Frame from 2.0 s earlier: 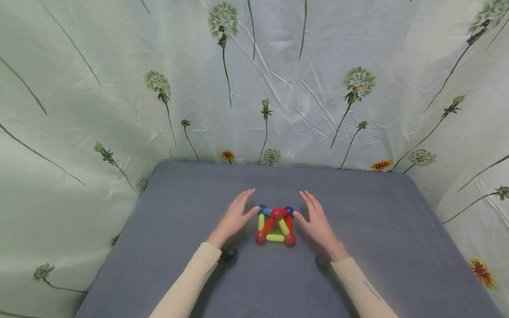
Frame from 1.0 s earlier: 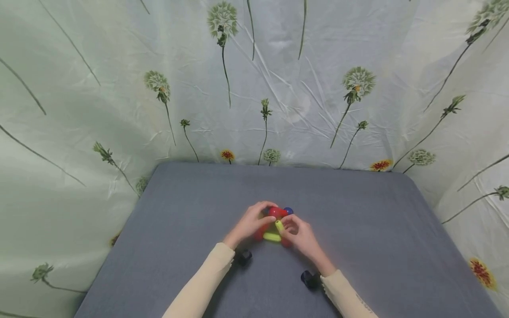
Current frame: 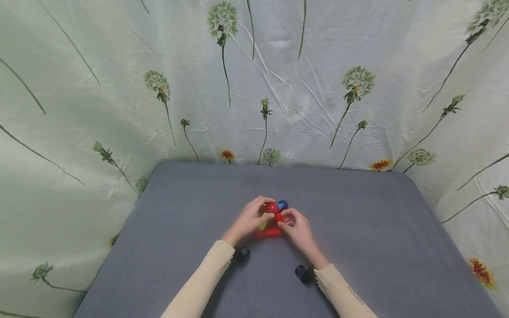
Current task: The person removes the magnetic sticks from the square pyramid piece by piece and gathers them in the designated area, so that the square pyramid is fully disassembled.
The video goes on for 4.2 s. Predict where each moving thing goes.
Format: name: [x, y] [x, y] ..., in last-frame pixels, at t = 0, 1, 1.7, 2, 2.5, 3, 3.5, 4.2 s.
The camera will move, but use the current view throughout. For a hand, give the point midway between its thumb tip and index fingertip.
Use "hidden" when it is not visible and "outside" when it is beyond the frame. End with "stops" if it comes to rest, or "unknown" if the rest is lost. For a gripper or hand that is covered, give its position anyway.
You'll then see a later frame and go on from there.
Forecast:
red magnetic ball: [272, 208] [274, 207] [273, 205] [274, 205] [273, 208] [272, 211] [272, 210] [260, 190]
red magnetic ball: [259, 235] [253, 232] hidden hidden hidden hidden hidden [252, 213]
blue magnetic ball: [290, 226] [282, 241] [271, 246] [258, 240] [252, 239] [247, 240] stops
blue magnetic ball: [282, 205] hidden hidden hidden hidden [277, 245] stops
yellow magnetic stick: [263, 224] [261, 221] [260, 212] [262, 207] [262, 208] [261, 211] stops
red magnetic stick: [279, 218] [277, 226] [270, 229] [261, 227] stops
light blue magnetic stick: [280, 207] [282, 210] [281, 213] [278, 215] [276, 220] [274, 231] stops
red magnetic stick: [273, 232] [268, 235] [261, 236] hidden hidden hidden hidden [251, 226]
red magnetic stick: hidden [284, 226] [279, 233] [270, 233] [267, 236] [262, 242] stops
left hand: [273, 209] [273, 206] [274, 206] [275, 206] [273, 208] [273, 211] [273, 210] [258, 190]

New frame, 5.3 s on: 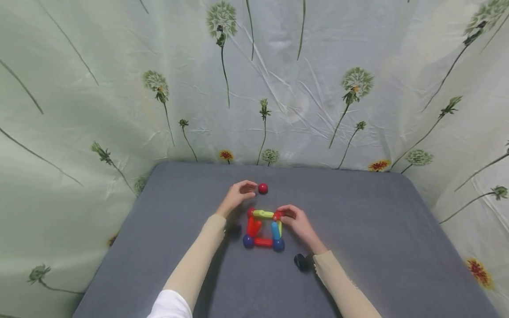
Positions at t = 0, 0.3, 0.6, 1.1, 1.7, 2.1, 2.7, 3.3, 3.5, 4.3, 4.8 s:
yellow magnetic stick: [259, 213] [259, 213] [260, 211] [250, 200] [230, 191] stops
red magnetic stick: [256, 228] [256, 228] [256, 228] [256, 228] [256, 228] [256, 228] [257, 229] [247, 214] [234, 203] [231, 196] [229, 196]
left hand: [254, 192] [256, 211] [258, 213] [248, 200] [228, 190] [231, 194] [258, 232] [247, 214] [232, 204] [227, 195] [272, 214]

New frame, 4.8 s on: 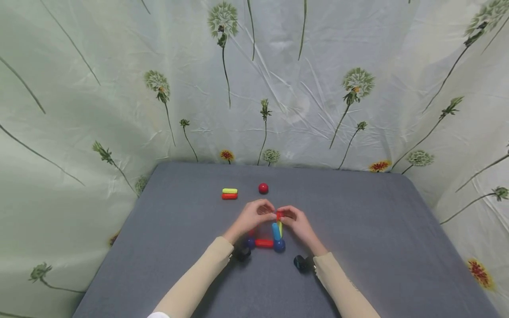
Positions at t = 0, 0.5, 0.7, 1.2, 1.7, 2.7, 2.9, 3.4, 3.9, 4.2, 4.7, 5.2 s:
red magnetic ball: [252, 214] [252, 214] [252, 214] [252, 214] [252, 214] [252, 214] [252, 214] [252, 214] [252, 214] [253, 214] [255, 204] [259, 195]
red magnetic stick: [278, 215] [273, 216] [266, 208] [231, 201] stops
light blue magnetic stick: [276, 231] [276, 231] [276, 231] [276, 231] [276, 231] [274, 225] [264, 218] [232, 206] [232, 204] stops
left hand: [272, 214] [265, 215] [258, 209] [223, 200] [222, 198] [270, 226] [258, 218] [223, 206] [230, 204] [254, 216] [257, 207] [258, 195]

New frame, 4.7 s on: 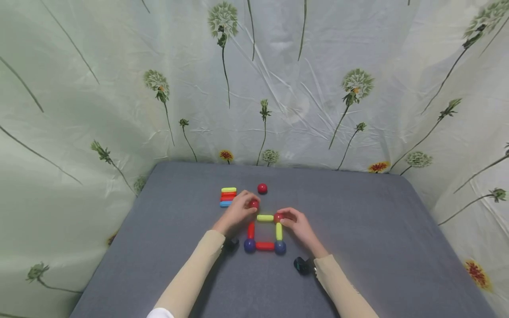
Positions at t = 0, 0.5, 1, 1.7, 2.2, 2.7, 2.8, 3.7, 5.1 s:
yellow magnetic stick: [265, 217] [265, 217] [265, 217] [262, 213] [236, 209] [228, 208] stops
red magnetic stick: [251, 231] [251, 231] [251, 231] [251, 231] [251, 231] [251, 231] [251, 231] [251, 228] [228, 214]
left hand: [256, 207] [257, 195] [258, 207] [259, 216] [231, 211] [222, 210] [222, 209] [249, 229] [254, 250]

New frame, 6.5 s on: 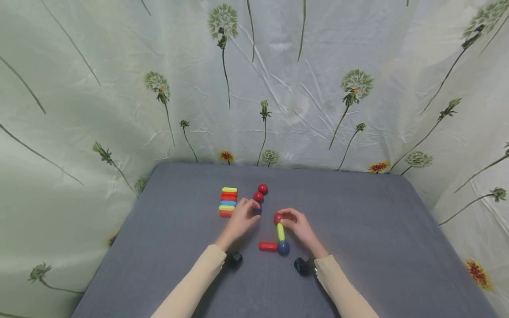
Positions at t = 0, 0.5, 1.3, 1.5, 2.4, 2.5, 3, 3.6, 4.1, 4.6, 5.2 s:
red magnetic ball: [278, 218] [278, 218] [278, 218] [278, 218] [285, 227] stops
blue magnetic ball: [283, 248] [283, 248] [283, 248] [283, 248] [260, 235] [259, 235] [263, 206] stops
red magnetic stick: [268, 246] [270, 247] [230, 219] stops
yellow magnetic stick: [281, 232] [281, 232] [281, 232] [281, 232] [273, 233] [273, 233] [273, 233] [273, 232] [275, 232] [267, 232] [230, 225]
left hand: [259, 216] [270, 249] [225, 223] [226, 220] [261, 239] [261, 239] [264, 208] [265, 208] [275, 233] [265, 234] [227, 227]
right hand: [277, 218] [277, 219] [278, 219] [278, 218] [280, 226] stops

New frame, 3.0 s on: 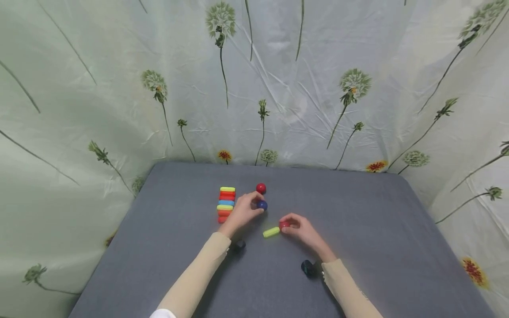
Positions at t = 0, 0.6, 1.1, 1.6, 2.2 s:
yellow magnetic stick: [271, 232] [271, 232] [273, 231] [265, 232] [228, 225]
left hand: [262, 207] [264, 208] [273, 233] [263, 234] [225, 227]

